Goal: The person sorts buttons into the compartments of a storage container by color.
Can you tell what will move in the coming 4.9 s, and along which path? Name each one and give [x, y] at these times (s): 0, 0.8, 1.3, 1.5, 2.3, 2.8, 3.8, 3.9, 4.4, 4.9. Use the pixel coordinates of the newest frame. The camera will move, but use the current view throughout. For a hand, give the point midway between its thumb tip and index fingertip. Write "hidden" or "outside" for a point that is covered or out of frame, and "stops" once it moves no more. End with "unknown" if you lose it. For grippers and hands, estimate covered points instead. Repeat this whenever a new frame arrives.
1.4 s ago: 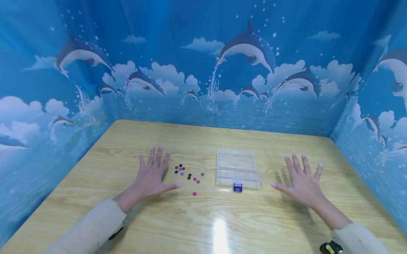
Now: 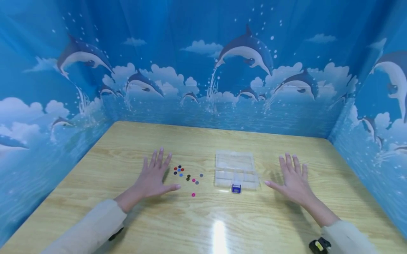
right hand: [274, 168] [261, 163] [255, 161] [253, 162] [248, 168] unknown

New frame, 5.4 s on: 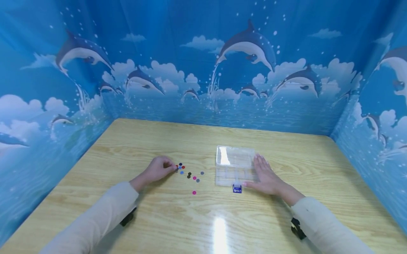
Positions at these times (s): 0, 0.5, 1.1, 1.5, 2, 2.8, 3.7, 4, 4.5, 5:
dark navy button: [177, 169] [182, 168] [189, 167] [196, 166] [201, 166] [211, 166] [220, 167] [222, 167] [224, 168] [220, 171]
left hand: [174, 169] [179, 168] [186, 167] [193, 166] [198, 165] [208, 165] [218, 166] [220, 167] stops

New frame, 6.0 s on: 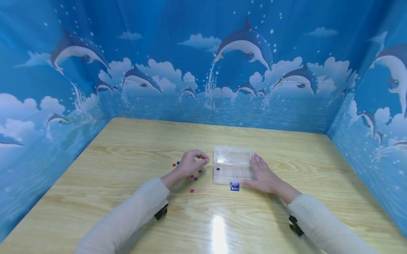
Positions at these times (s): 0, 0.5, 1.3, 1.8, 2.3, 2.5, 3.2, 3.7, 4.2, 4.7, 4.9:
left hand: [209, 160] [201, 159] [185, 157] [180, 157] [180, 160] stops

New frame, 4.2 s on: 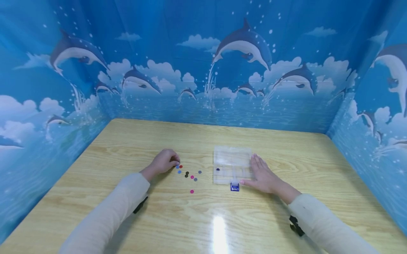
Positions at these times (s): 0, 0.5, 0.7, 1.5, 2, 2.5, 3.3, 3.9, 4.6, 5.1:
dark navy button: [179, 164] [179, 163] [179, 162] [184, 160] [187, 160] [192, 161] [196, 161] [202, 162] [212, 164] [216, 164]
left hand: [178, 163] [178, 163] [177, 161] [181, 159] [185, 160] [190, 161] [193, 160] [200, 161] [210, 163] [214, 163]

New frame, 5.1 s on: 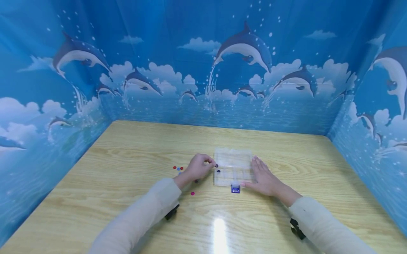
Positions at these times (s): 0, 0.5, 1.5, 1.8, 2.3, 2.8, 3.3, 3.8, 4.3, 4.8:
dark navy button: [217, 166] [221, 168] [220, 174] stops
left hand: [215, 165] [219, 167] [217, 167] [214, 166] [210, 168] [205, 170] [201, 171] [197, 175] [197, 178] [194, 179]

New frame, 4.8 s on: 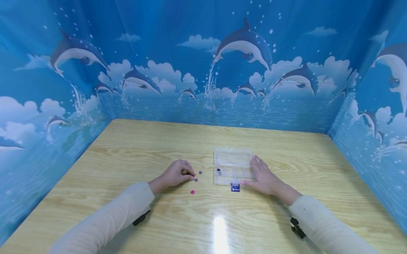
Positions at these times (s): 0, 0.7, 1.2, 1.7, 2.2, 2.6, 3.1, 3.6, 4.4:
pink button: [193, 178] [193, 178] [193, 174] [194, 171] [197, 170] [201, 169] [207, 168] [215, 168] [224, 167]
left hand: [194, 178] [193, 178] [193, 174] [194, 170] [196, 169] [199, 169] [206, 168] [214, 166] [222, 167]

